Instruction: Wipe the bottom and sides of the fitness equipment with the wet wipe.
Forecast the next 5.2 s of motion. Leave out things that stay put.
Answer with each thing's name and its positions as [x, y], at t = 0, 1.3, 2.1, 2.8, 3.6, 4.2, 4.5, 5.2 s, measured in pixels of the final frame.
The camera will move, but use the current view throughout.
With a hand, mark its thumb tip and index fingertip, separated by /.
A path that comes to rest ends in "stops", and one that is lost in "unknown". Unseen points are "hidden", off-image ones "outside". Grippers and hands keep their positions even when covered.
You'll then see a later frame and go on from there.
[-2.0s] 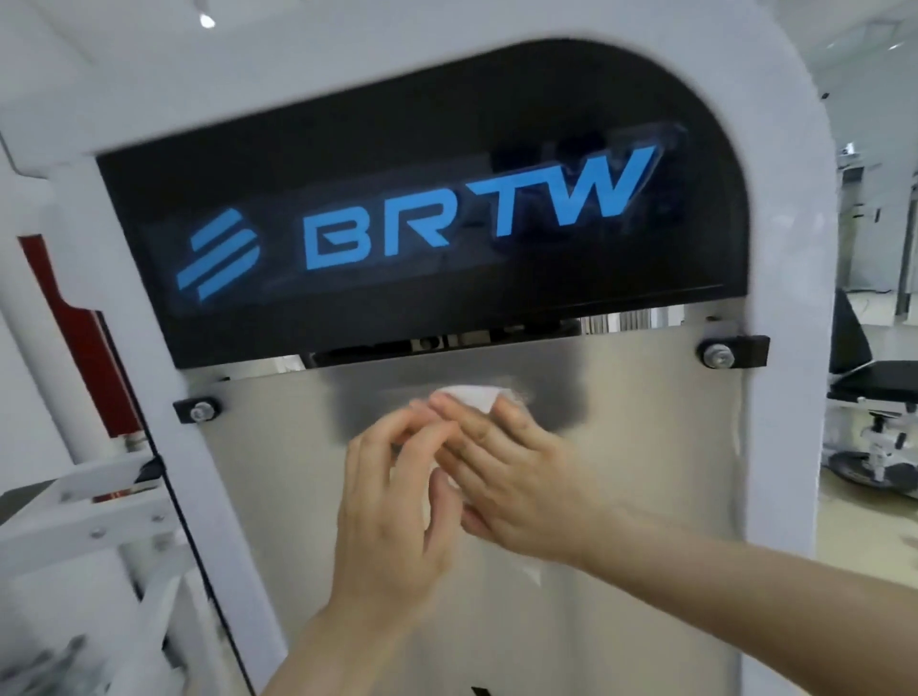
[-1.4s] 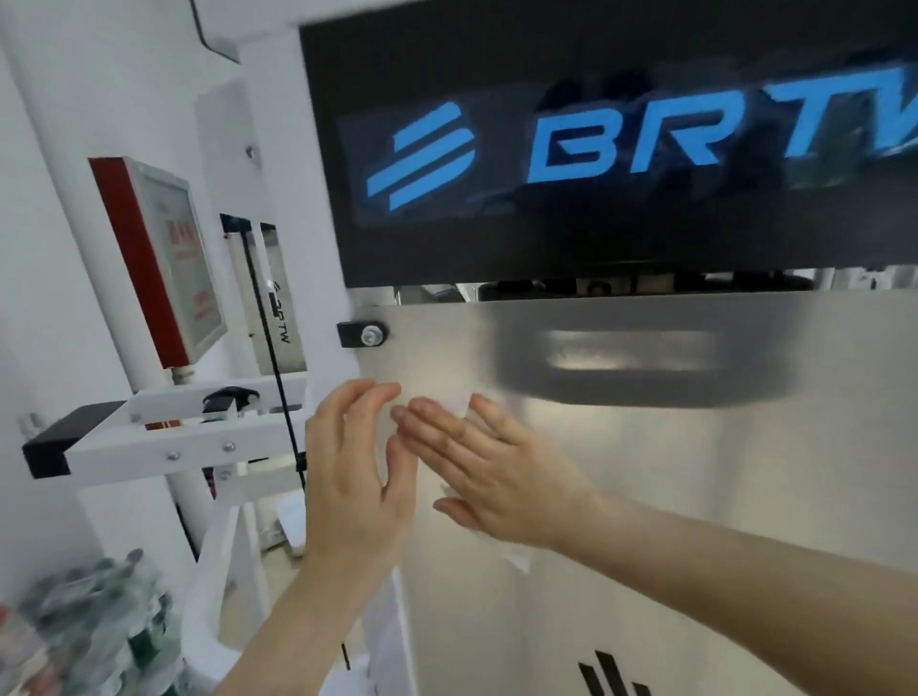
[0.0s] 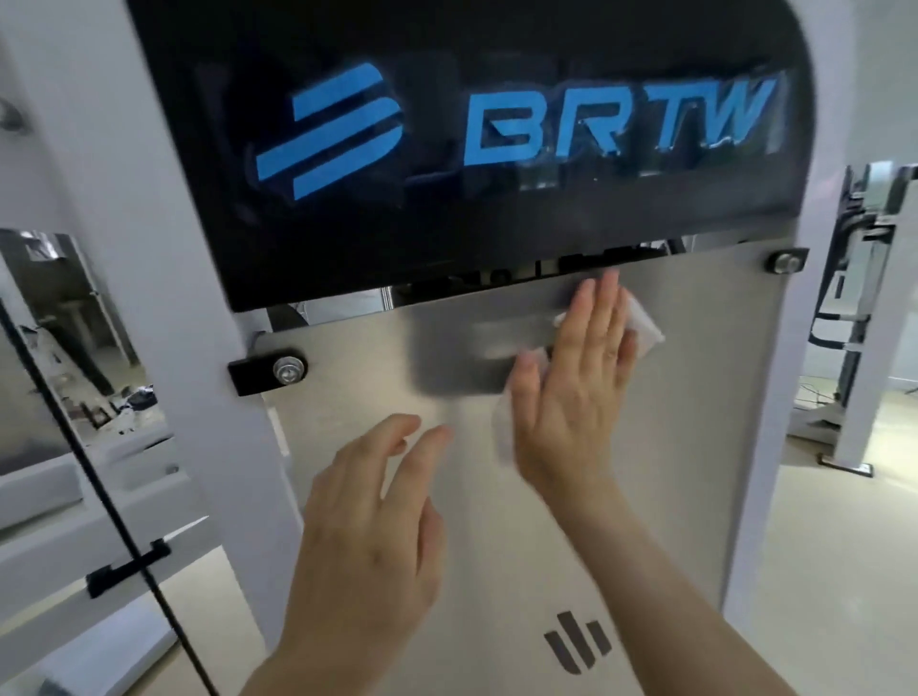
white wet wipe: [581, 352] [549, 442] [417, 425] [435, 371] [589, 378] [712, 398] [709, 404] [489, 461]
left hand: [421, 485]/[441, 426] [521, 468]/[548, 412] [387, 510]/[415, 451] [374, 480]/[409, 427] [491, 451]/[540, 391] [612, 436]/[632, 403] [609, 453]/[645, 395] [495, 478]/[526, 435]
right hand: [532, 346]/[586, 287] [568, 417]/[586, 401] [413, 454]/[413, 388] [399, 451]/[418, 369] [561, 423]/[604, 363] [662, 435]/[708, 411] [654, 432]/[703, 410] [463, 530]/[457, 474]

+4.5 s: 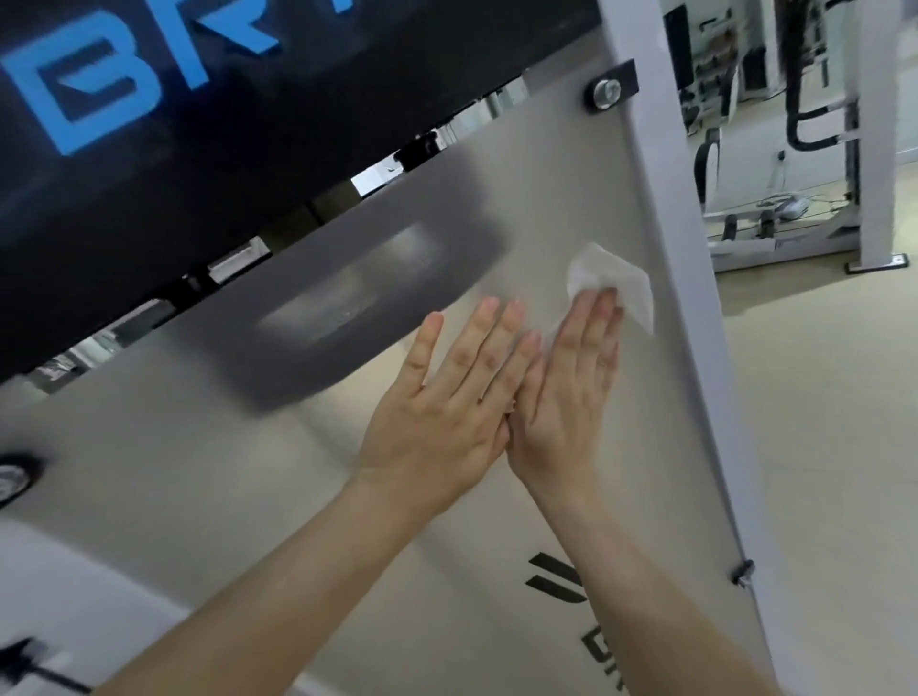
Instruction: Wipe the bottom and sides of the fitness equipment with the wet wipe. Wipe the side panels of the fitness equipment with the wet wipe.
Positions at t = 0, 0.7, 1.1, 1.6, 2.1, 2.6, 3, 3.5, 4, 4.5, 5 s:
white wet wipe: [602, 294] [387, 448] [393, 466] [180, 621] [63, 530] [34, 461] [35, 510] [281, 676] [283, 677] [285, 679] outside
left hand: [504, 393]/[514, 316] [350, 482]/[361, 425] [269, 490]/[287, 475] [88, 688]/[81, 662] [73, 633]/[25, 604] outside outside/[185, 640] outside outside outside outside/[246, 675]
right hand: [552, 349]/[602, 301] [383, 528]/[355, 475] [393, 497]/[361, 493] [257, 629]/[181, 650] [50, 622]/[119, 543] [34, 603]/[96, 496] [25, 608]/[109, 493] outside/[317, 666] unknown

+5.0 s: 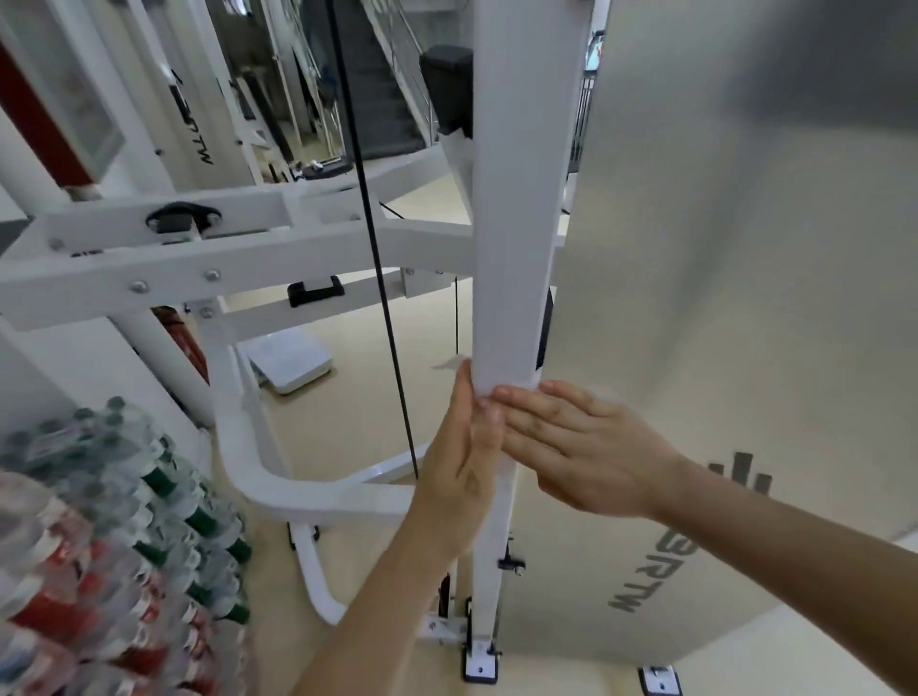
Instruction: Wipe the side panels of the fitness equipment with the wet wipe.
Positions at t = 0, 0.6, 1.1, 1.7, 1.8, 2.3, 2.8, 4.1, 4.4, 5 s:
white wet wipe: [485, 387] [461, 503] [437, 519] [413, 535] [355, 528] [368, 536] [427, 500] [565, 448] [596, 474] [591, 468]
left hand: [501, 404]/[482, 352] [454, 496]/[465, 476] [432, 540]/[445, 483] [390, 542]/[394, 501] [334, 542]/[337, 500] [364, 530]/[371, 504] [426, 543]/[445, 507] [545, 464]/[568, 449] [565, 473]/[587, 482] [550, 464]/[578, 466]
right hand: [535, 441]/[488, 401] [457, 546]/[447, 553] [429, 570]/[425, 540] [411, 536]/[406, 502] [361, 533]/[360, 497] [358, 564]/[350, 550] [443, 530]/[438, 529] [578, 457]/[590, 459] [605, 479]/[619, 478] [600, 488]/[598, 475]

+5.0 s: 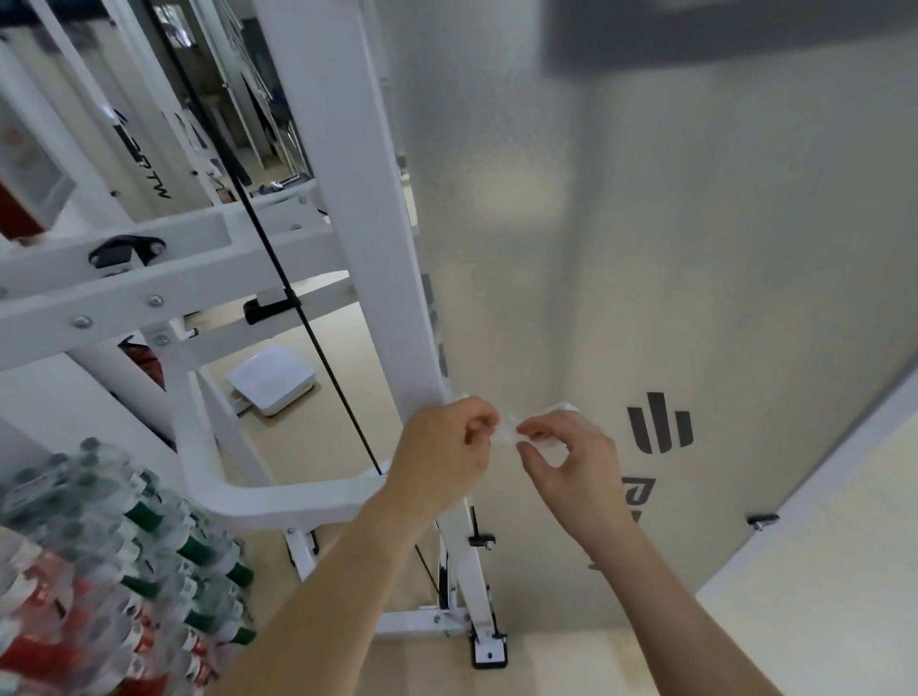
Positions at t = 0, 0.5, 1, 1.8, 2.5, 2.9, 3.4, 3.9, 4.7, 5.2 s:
white wet wipe: [516, 428] [549, 421] [581, 360] [527, 348] [502, 344] [511, 467] [570, 468] [600, 502] [622, 501] [745, 495]
left hand: [477, 429]/[503, 427] [503, 418]/[527, 424] [499, 381]/[537, 380] [508, 362]/[512, 354] [440, 459]/[446, 431] [444, 463]/[458, 456] [501, 519]/[518, 495] [491, 523]/[505, 507] [502, 523]/[508, 499] [549, 532]/[571, 508]
right hand: [528, 446]/[523, 434] [599, 417]/[606, 427] [548, 350]/[548, 336] [528, 364]/[522, 340] [522, 389]/[482, 351] [513, 495]/[480, 470] [554, 487]/[555, 463] [553, 497]/[572, 471] [566, 500]/[599, 478] [702, 486]/[755, 468]

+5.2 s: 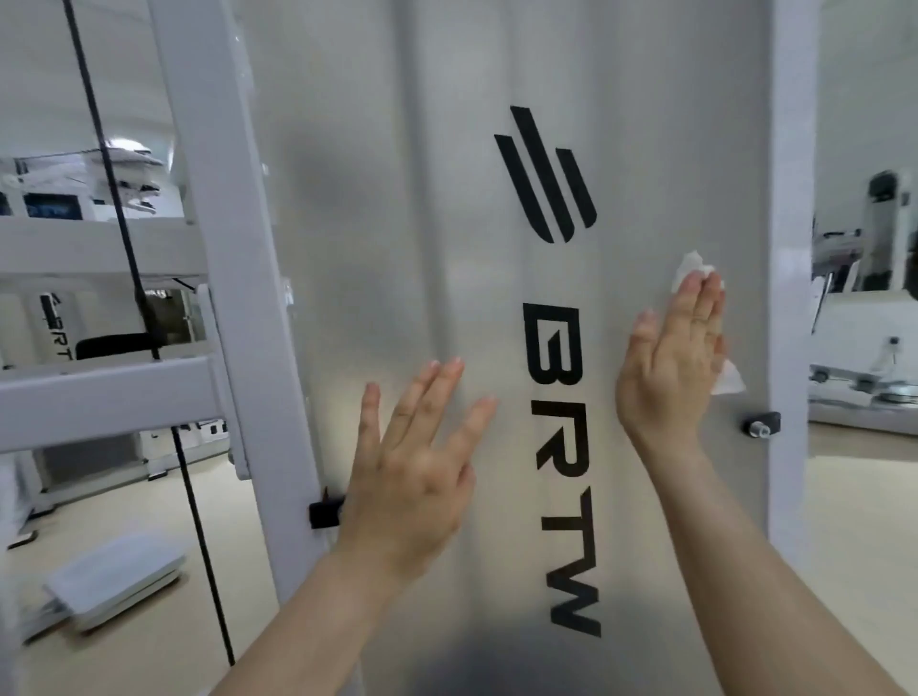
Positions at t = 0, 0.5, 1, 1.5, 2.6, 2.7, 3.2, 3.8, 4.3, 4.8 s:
white wet wipe: [703, 316] [725, 339] [413, 454] [262, 468] [278, 572] [280, 572] [306, 589] outside [288, 579] [381, 455]
left hand: [448, 451]/[476, 395] [503, 417]/[505, 358] [378, 464]/[351, 391] [302, 526]/[288, 494] [256, 552]/[283, 512] [255, 540]/[286, 509] [306, 580]/[311, 531] [352, 662]/[316, 616] [284, 557]/[300, 567] [342, 471]/[357, 463]
right hand: [645, 319]/[697, 278] [663, 336]/[725, 307] [393, 490]/[400, 423] [250, 525]/[242, 461] [305, 545]/[265, 522] [312, 539]/[274, 514] [304, 505]/[293, 474] [380, 517]/[352, 475] [355, 517]/[343, 483] [406, 437]/[401, 424]

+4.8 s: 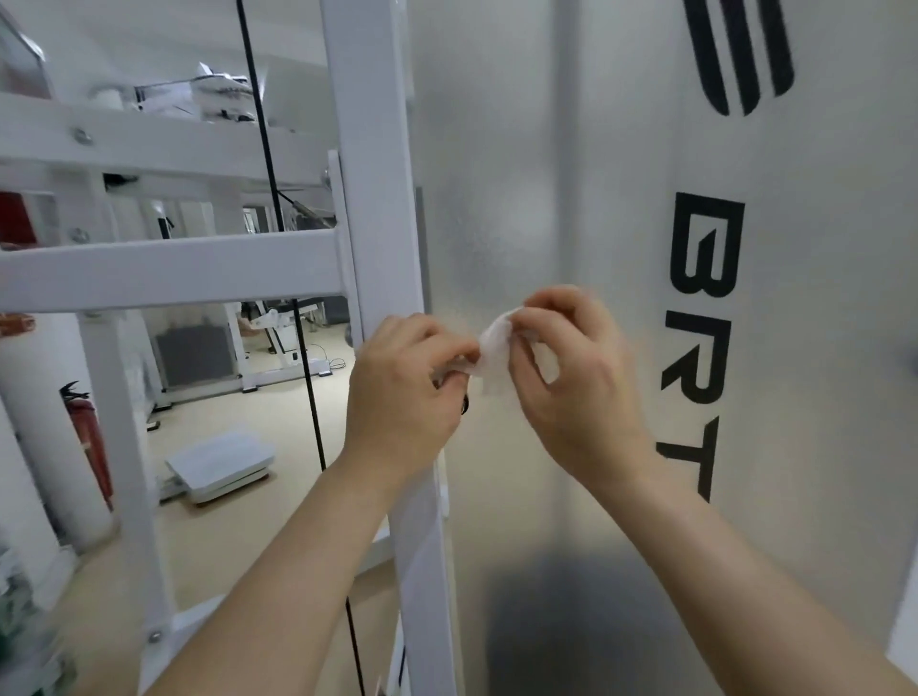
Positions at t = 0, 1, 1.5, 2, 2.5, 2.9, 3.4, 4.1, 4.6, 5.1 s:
white wet wipe: [495, 352] [735, 290] [796, 401] [904, 442] outside [867, 439] [552, 464] [476, 498] [382, 547] [389, 530]
left hand: [452, 364]/[469, 357] [469, 420]/[506, 369] [663, 455]/[694, 386] [777, 450]/[826, 395] [783, 448]/[830, 395] [789, 450]/[827, 404] [470, 501]/[448, 482] [413, 521]/[397, 503] [377, 550]/[391, 546] [376, 530]/[410, 513]
right hand: [524, 334]/[519, 321] [685, 330]/[740, 272] [738, 417]/[817, 377] [851, 445]/outside [877, 496]/outside [814, 453]/[889, 432] [555, 486]/[585, 420] [446, 551]/[435, 485] [419, 561]/[380, 532] [426, 566]/[379, 534]

